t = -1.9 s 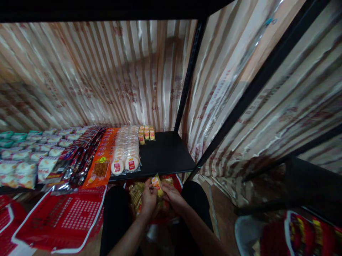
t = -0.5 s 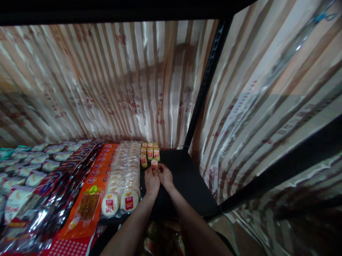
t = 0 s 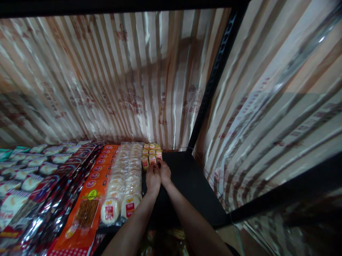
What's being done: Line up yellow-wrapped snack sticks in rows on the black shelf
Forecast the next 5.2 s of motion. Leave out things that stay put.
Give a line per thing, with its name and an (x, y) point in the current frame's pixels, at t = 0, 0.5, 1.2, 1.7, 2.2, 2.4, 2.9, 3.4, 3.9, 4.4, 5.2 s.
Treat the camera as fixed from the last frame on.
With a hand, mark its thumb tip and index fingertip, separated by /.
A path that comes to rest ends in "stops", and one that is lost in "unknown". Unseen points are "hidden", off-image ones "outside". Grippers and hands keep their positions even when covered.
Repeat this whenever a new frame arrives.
yellow-wrapped snack stick: hidden hidden hidden hidden hidden outside outside (174, 231) (168, 216) (171, 198) (163, 164)
left hand: (155, 169)/(154, 164) (154, 169)/(154, 166) (161, 188)/(161, 182) outside outside outside outside outside/(171, 234) (164, 217)/(164, 216) (162, 203)/(165, 203) (162, 186)/(162, 172)
right hand: (157, 165)/(156, 162) (158, 169)/(156, 165) (165, 189)/(162, 182) outside outside outside outside/(176, 249) (185, 234)/(186, 227) (180, 230)/(179, 215) (171, 205)/(172, 201) (165, 167)/(163, 160)

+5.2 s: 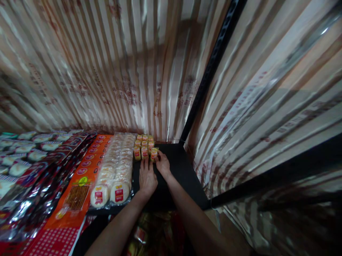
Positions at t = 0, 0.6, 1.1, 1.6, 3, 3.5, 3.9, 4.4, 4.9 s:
yellow-wrapped snack stick: hidden hidden hidden hidden hidden hidden (148, 233) (148, 234) (147, 192)
left hand: (151, 174)/(153, 161) (151, 173)/(152, 159) (153, 171)/(152, 158) (153, 171)/(153, 160) (137, 221)/(139, 213) (139, 220)/(143, 213) (138, 230)/(142, 221) (139, 231)/(146, 222) (141, 200)/(143, 190)
right hand: (156, 157)/(155, 151) (153, 156)/(155, 149) (153, 156)/(153, 153) (156, 157)/(157, 152) (144, 214)/(143, 211) unknown

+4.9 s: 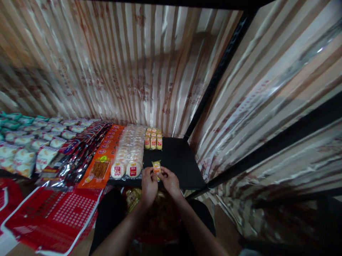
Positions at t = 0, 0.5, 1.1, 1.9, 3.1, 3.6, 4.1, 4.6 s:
yellow-wrapped snack stick: (157, 170) (149, 151) (147, 145) stops
yellow-wrapped snack stick: hidden hidden hidden hidden hidden (157, 202) (157, 174) (156, 154)
left hand: (152, 175)/(154, 169) (153, 157)/(152, 152) (152, 154)/(149, 149) (156, 163)/(155, 159) (149, 208)/(152, 206) (150, 204)/(154, 198) (153, 187)/(155, 176) (157, 159)/(156, 155)
right hand: (158, 172)/(157, 168) (152, 154)/(152, 150) (150, 153)/(149, 148) (156, 164)/(152, 157) (154, 210)/(151, 208) (160, 208)/(159, 205) (160, 179)/(159, 175) (159, 157)/(158, 153)

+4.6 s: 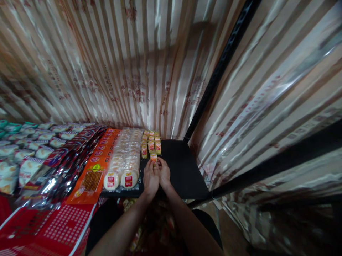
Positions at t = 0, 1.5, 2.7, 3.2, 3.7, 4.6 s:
yellow-wrapped snack stick: (154, 159) (152, 152) stops
yellow-wrapped snack stick: hidden hidden hidden hidden (157, 221) (165, 169)
left hand: (155, 167)/(154, 162) (154, 162)/(154, 157) (155, 216)/(158, 212) (154, 214)/(157, 209) (152, 218)/(151, 208) (163, 174)/(163, 166)
right hand: (157, 164)/(156, 159) (156, 162)/(153, 156) (157, 212)/(151, 207) (160, 211)/(154, 207) (161, 229)/(158, 226) (168, 175)/(167, 165)

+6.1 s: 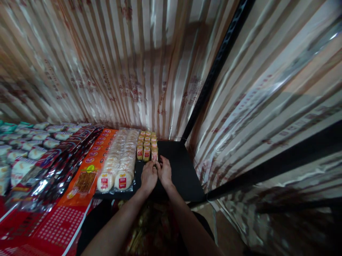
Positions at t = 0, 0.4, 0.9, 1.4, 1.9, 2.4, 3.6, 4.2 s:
yellow-wrapped snack stick: hidden hidden hidden (140, 223) (145, 205) (149, 194) (140, 159) (139, 157)
left hand: (153, 168)/(156, 163) (146, 206)/(154, 204) (128, 240)/(131, 226) (134, 227)/(138, 215) (140, 209)/(143, 202) (144, 190)/(139, 179) (145, 174)/(143, 165) (144, 167)/(141, 159)
right hand: (158, 162)/(159, 155) (156, 199)/(150, 192) (132, 238)/(129, 241) (145, 220)/(144, 222) (151, 199)/(151, 200) (157, 196)/(158, 186) (144, 167)/(144, 163) (142, 165)/(140, 159)

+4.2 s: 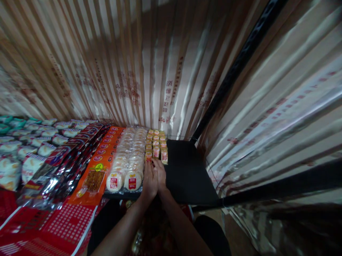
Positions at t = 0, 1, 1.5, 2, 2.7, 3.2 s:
yellow-wrapped snack stick: hidden hidden hidden (158, 214) (161, 193) (161, 178)
left hand: (154, 168)/(150, 160) (138, 228)/(138, 219) (137, 232)/(142, 221) (149, 215)/(151, 204) (153, 182)/(155, 187) (160, 185)/(157, 185)
right hand: (152, 166)/(149, 160) (147, 226)/(142, 220) unknown

